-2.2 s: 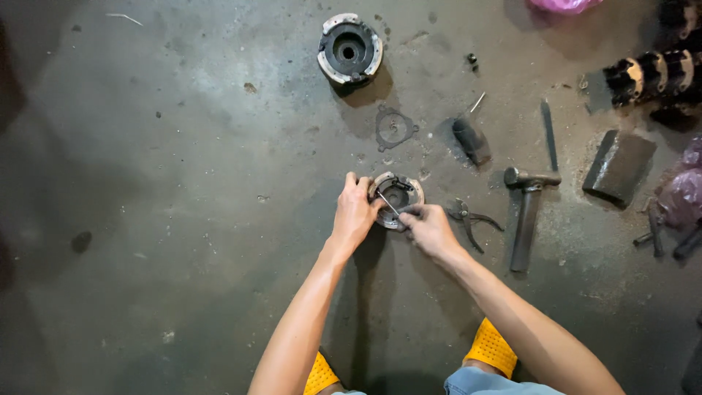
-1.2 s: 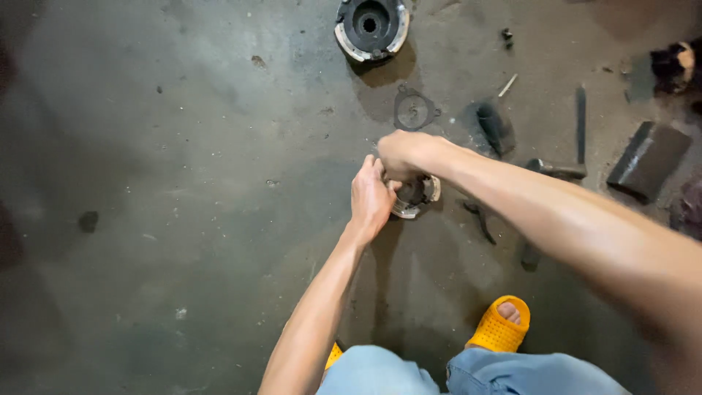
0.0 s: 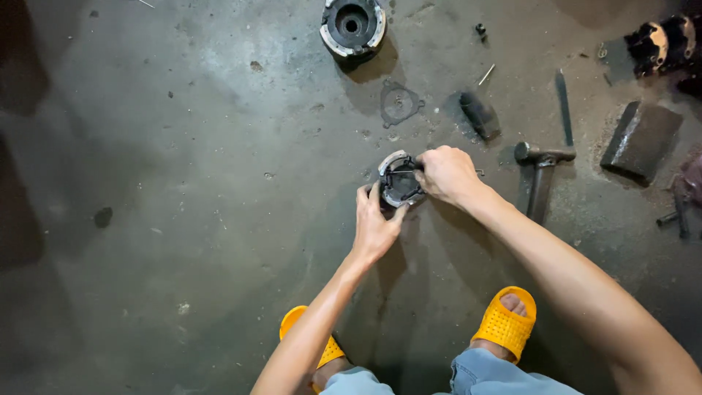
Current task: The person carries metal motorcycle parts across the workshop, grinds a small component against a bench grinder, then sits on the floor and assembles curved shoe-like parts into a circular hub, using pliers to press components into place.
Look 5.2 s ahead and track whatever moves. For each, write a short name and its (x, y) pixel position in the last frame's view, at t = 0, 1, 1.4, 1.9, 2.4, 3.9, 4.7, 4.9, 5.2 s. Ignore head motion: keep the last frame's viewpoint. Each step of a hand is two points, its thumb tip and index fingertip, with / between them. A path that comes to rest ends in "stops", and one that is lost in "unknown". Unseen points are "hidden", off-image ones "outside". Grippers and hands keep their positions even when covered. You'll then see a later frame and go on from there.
round clutch hub with three curved shoes: (403, 180) (407, 183) (404, 187) (409, 180) (406, 187) (403, 186) (406, 183) (377, 166) (375, 163)
thin metal spring hook rod: (417, 171) (413, 184) (431, 176) (453, 167) (419, 179) hidden (434, 132) (460, 128) (460, 128)
dark metal pliers: (478, 203) (478, 203) (478, 203) (478, 203) (478, 203) (478, 203) (478, 203) (482, 198) (489, 191)
left hand: (408, 209)/(382, 183) (398, 185)/(383, 173) (393, 178)/(381, 171) (407, 208)/(415, 156) (411, 213)/(386, 190) (398, 183)/(387, 172) (391, 178)/(380, 170) (362, 163)/(355, 151) (389, 181)/(346, 145)
right hand: (422, 174)/(426, 174) (417, 191)/(414, 190) (390, 159)/(395, 164) (463, 170)/(467, 168) (422, 180)/(428, 180) (385, 169)/(389, 175) (441, 140)/(442, 131) (463, 180)/(478, 156) (490, 195)/(502, 183)

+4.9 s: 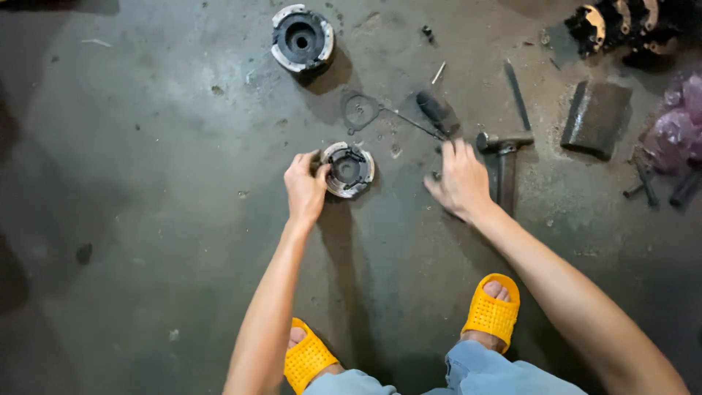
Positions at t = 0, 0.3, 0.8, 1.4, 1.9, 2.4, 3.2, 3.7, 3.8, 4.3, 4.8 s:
round clutch hub with three curved shoes: (347, 170) (344, 168) (352, 170) (352, 172) (353, 174) (354, 171) (354, 167) (349, 174) (345, 169) (357, 177) (364, 181)
dark metal pliers: (449, 189) (455, 181) (408, 172) (382, 165) (395, 154) (384, 158) (418, 138) (412, 162) (410, 150) (421, 188) (421, 188)
thin triangular metal ring plate: (360, 111) (360, 111) (360, 111) (360, 111) (360, 111) (360, 111) (360, 111) (360, 111) (360, 111) (359, 112) (374, 109)
left hand: (332, 169)/(323, 158) (360, 184)/(314, 154) (373, 196)/(339, 146) (372, 196)/(341, 149) (366, 198)/(354, 150) (380, 191)/(339, 150) (381, 195)/(341, 147) (328, 168)/(354, 154) (354, 174)/(348, 149) (369, 208)/(348, 156) (361, 218)/(339, 194)
right hand: (432, 174)/(443, 149) (457, 185)/(467, 172) (397, 155)/(402, 172) (373, 156)/(375, 167) (386, 141)/(377, 141) (371, 149)/(365, 157) (399, 148)/(400, 155) (406, 167)/(409, 146) (403, 154)/(405, 138) (371, 110)/(377, 96) (389, 110)/(395, 90)

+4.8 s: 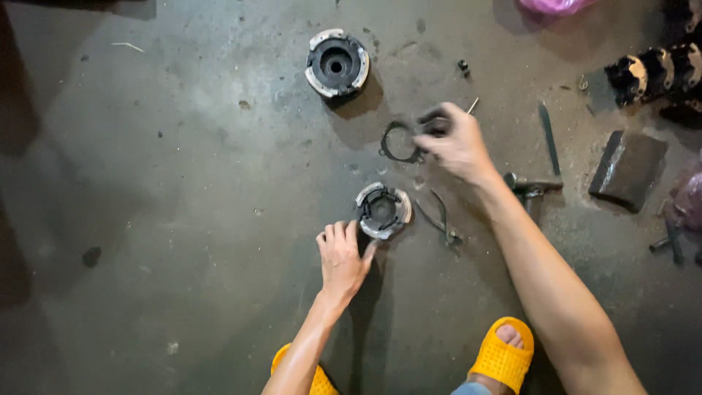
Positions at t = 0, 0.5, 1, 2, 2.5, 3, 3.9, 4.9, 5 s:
dark metal pliers: (441, 223) hidden hidden hidden (444, 231) (485, 220) (386, 202) (432, 210) (445, 223)
thin triangular metal ring plate: (403, 142) (386, 207) stops
left hand: (376, 246)/(356, 221) (346, 222)/(350, 223) (353, 211)/(354, 214) (360, 203)/(348, 197) (378, 145)/(376, 137) (391, 148)/(387, 141) (367, 188)/(365, 187) (337, 205)/(335, 201) (341, 211)/(338, 201)
right hand: (416, 141)/(424, 122) (411, 202)/(421, 189) (401, 206)/(408, 196) (400, 214)/(417, 202) (446, 253)/(465, 244) (470, 217)/(483, 213) (380, 204)/(392, 225) (424, 213)/(427, 225) (431, 233)/(438, 241)

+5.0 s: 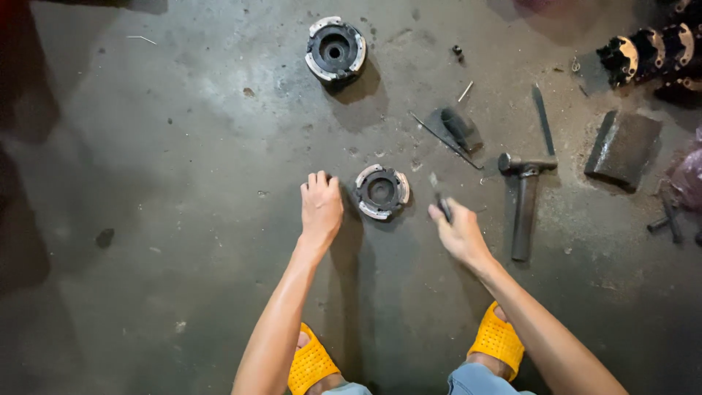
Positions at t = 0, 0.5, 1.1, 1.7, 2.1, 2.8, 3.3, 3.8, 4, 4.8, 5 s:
round clutch hub with three curved shoes: (381, 192) (386, 188) (388, 184) (383, 177) stops
dark metal pliers: (442, 202) (415, 223) (413, 216) (409, 210) (408, 210) (407, 211) (406, 211) (406, 210) (407, 210) (412, 214) (424, 215)
thin triangular metal ring plate: (381, 190) (385, 188) (387, 184) (383, 177) stops
left hand: (342, 195)/(338, 185) (389, 219)/(380, 155) (386, 213)/(384, 153) (327, 190)/(318, 188) (340, 190)/(332, 185) (377, 191)/(377, 186) (386, 192)/(383, 190) (387, 195)/(382, 191) (390, 201)/(383, 191) (387, 203)/(383, 190) (382, 204)/(383, 195)
right hand: (429, 214)/(436, 222) (417, 232)/(424, 244) (407, 224)/(417, 233) (403, 218)/(412, 230) (403, 218)/(413, 231) (403, 219)/(412, 230) (404, 220)/(412, 228) (404, 221)/(411, 228) (404, 219)/(411, 227) (412, 225)/(419, 228) (418, 203)/(425, 220)

